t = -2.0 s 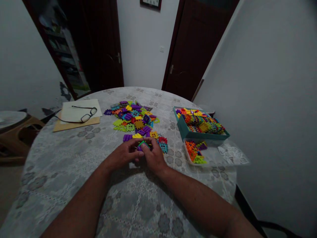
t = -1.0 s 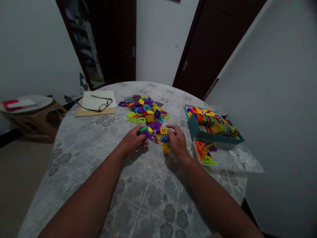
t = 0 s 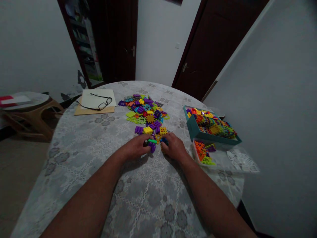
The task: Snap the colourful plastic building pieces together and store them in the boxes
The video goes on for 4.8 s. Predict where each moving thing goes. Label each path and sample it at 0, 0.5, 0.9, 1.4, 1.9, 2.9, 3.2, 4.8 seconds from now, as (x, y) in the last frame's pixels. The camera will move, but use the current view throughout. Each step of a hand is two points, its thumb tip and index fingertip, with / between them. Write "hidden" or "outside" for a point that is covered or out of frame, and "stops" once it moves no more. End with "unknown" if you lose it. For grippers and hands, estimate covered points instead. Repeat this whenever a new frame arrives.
blue ridged piece: (164, 141) (164, 139) (152, 142) (153, 141) hidden hidden hidden hidden
left hand: (151, 149)/(155, 146) (150, 150)/(156, 146) (151, 151)/(158, 141) (152, 150)/(154, 145) (151, 148)/(154, 141) (153, 146)/(156, 132) (155, 144)/(156, 132) (132, 127)/(129, 126)
right hand: (163, 143)/(162, 138) (166, 138)/(162, 136) (155, 144)/(150, 140) (159, 137)/(156, 134) (156, 131)/(155, 127) (148, 151)/(145, 136) (150, 147)/(149, 134) unknown

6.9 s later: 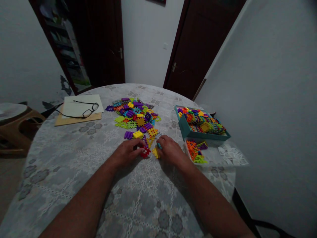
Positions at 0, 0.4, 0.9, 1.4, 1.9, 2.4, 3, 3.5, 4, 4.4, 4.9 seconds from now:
red square piece: (146, 153) (146, 153) (147, 151) (147, 152) (148, 155) (148, 155) (144, 156) (142, 156) (138, 155) (139, 154) (141, 156)
teal square piece: (159, 145) (158, 144) (147, 147) (147, 150) (146, 152) (147, 152) (142, 152) (141, 152) (137, 150) (138, 150) (140, 151)
grey square piece: (158, 136) (158, 136) (158, 136) (159, 137) (162, 138) (151, 147) (143, 149) (143, 149) (140, 146) (141, 147) hidden
yellow ridged piece: (138, 134) (138, 134) (138, 134) (138, 134) (138, 134) (138, 134) (138, 134) (138, 134) (138, 136) (144, 138) (146, 143)
left hand: (144, 150)/(146, 148) (146, 152)/(145, 154) (144, 153)/(146, 145) (145, 152)/(146, 151) (145, 154)/(146, 153) (145, 155)/(143, 152) (142, 156)/(142, 152) (140, 156)/(141, 151) (135, 156)/(137, 151) (135, 156)/(138, 151) (136, 156)/(143, 142)
right hand: (159, 150)/(155, 145) (164, 149)/(161, 147) (152, 147)/(148, 146) (159, 141)/(154, 138) (163, 141)/(164, 141) (153, 146)/(152, 149) (152, 145)/(149, 140) (160, 145)/(159, 143) (145, 139)/(139, 132) (144, 143)/(143, 138) (146, 145)/(145, 145)

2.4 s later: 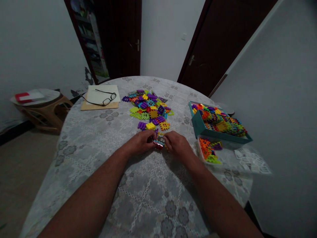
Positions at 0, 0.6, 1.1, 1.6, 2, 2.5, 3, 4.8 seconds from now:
red square piece: (158, 146) (155, 146) (153, 146) (149, 145) (150, 144) (152, 146) (152, 146) (149, 141)
teal square piece: (158, 143) (153, 143) (152, 142) (148, 140) (149, 140) (151, 141) (152, 142) (150, 140)
grey square piece: (161, 139) (154, 141) (153, 140) (150, 137) (151, 138) hidden hidden hidden
yellow ridged piece: (151, 126) (151, 126) (151, 126) (151, 127) (156, 130) (158, 134) (160, 133) (173, 133)
left hand: (156, 145)/(154, 143) (153, 146)/(154, 143) (151, 146)/(152, 141) (147, 145)/(148, 141) (147, 145)/(149, 141) (147, 145)/(155, 133) (149, 146)/(152, 140) unknown
right hand: (165, 138)/(163, 141) (164, 137)/(160, 132) (171, 139)/(170, 136) (157, 130)/(152, 123) (155, 134)/(154, 129) (158, 136)/(156, 136) (157, 135)/(158, 137) (150, 144)/(148, 135)

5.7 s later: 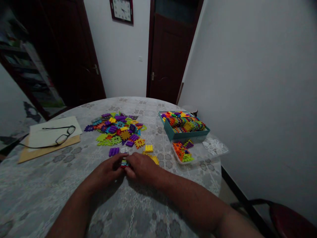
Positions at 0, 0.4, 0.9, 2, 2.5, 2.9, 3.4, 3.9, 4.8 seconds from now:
red square piece: (124, 167) (158, 132) (184, 127) hidden hidden hidden hidden hidden hidden
purple ridged piece: (114, 151) (114, 151) (114, 151) (114, 151) (114, 151) (117, 154) (119, 154) (123, 154) (123, 154)
amber square lattice piece: (140, 143) (140, 143) (140, 143) (140, 143) (140, 143) (140, 143) (141, 148) (142, 142) (109, 159)
left hand: (127, 169)/(131, 157) (124, 158)/(124, 149) (124, 158)/(125, 150) (124, 157)/(124, 151) (102, 151)/(103, 149) (115, 161)/(118, 150) (121, 164)/(119, 156) (123, 164)/(124, 162) (108, 159)/(108, 154)
right hand: (126, 170)/(126, 164) (160, 130)/(160, 127) (185, 124)/(187, 125) (185, 124)/(189, 124) (167, 140)/(168, 142) (145, 145)/(143, 139) (142, 151)/(141, 146) (146, 141)/(145, 142) (149, 151)/(148, 149)

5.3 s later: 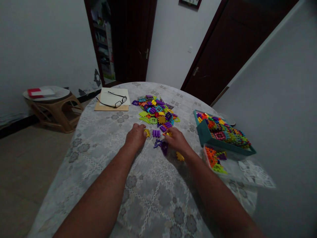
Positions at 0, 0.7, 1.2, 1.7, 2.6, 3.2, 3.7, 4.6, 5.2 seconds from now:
yellow ridged piece: (169, 134) (157, 133) (149, 132) (150, 134) (152, 132) (179, 124) (201, 116) hidden hidden
purple ridged piece: (157, 134) (150, 130) (145, 127) (147, 128) (148, 127) (162, 128) (200, 108) hidden hidden
purple ridged piece: (163, 128) (163, 128) (163, 128) (168, 128) (168, 133) (184, 122) (197, 113) hidden hidden
left hand: (145, 133)/(145, 128) (155, 135)/(156, 130) (151, 128)/(149, 123) (154, 130)/(151, 124) (155, 127)/(151, 121) (163, 133)/(163, 126) (148, 124)/(147, 119) (148, 132)/(147, 127) (148, 135)/(148, 128)
right hand: (167, 136)/(164, 134) (152, 142)/(148, 123) (162, 129)/(165, 122) (169, 130)/(166, 126) (168, 125)/(167, 127) (155, 127)/(156, 130) (194, 109)/(195, 110) (205, 115)/(208, 114) (193, 106)/(193, 105)

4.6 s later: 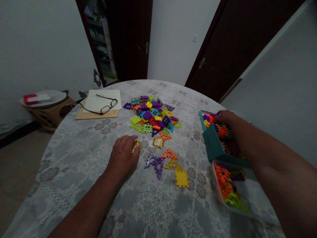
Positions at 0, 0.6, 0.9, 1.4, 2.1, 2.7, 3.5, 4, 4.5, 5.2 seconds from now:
amber square lattice piece: (137, 146) (137, 146) (137, 146) (137, 146) (137, 146) (135, 165) (137, 167) (137, 168) (135, 168) (142, 166)
solid yellow square piece: (182, 178) (182, 178) (182, 178) (182, 178) (182, 178) (182, 178) (179, 176) (179, 177) (177, 176) (170, 171)
heap of colourful building pieces: (154, 115) (154, 115) (154, 115) (151, 116) (153, 126) (158, 145) (163, 147) (161, 144) stops
left hand: (138, 146)/(138, 138) (140, 149)/(141, 140) (140, 150)/(141, 140) (137, 140)/(133, 129) (153, 129)/(150, 122) (145, 150)/(142, 136) (154, 163)/(152, 146) (139, 168)/(140, 154) (137, 169)/(141, 151) (143, 168)/(146, 146)
right hand: (213, 117)/(217, 115) (198, 107)/(198, 105) (166, 103)/(167, 106) (160, 105)/(161, 107) (155, 120)/(156, 121) (173, 141)/(170, 134) (184, 167)/(179, 151) (179, 182)/(181, 178) (183, 177)/(182, 175) (177, 174)/(175, 171)

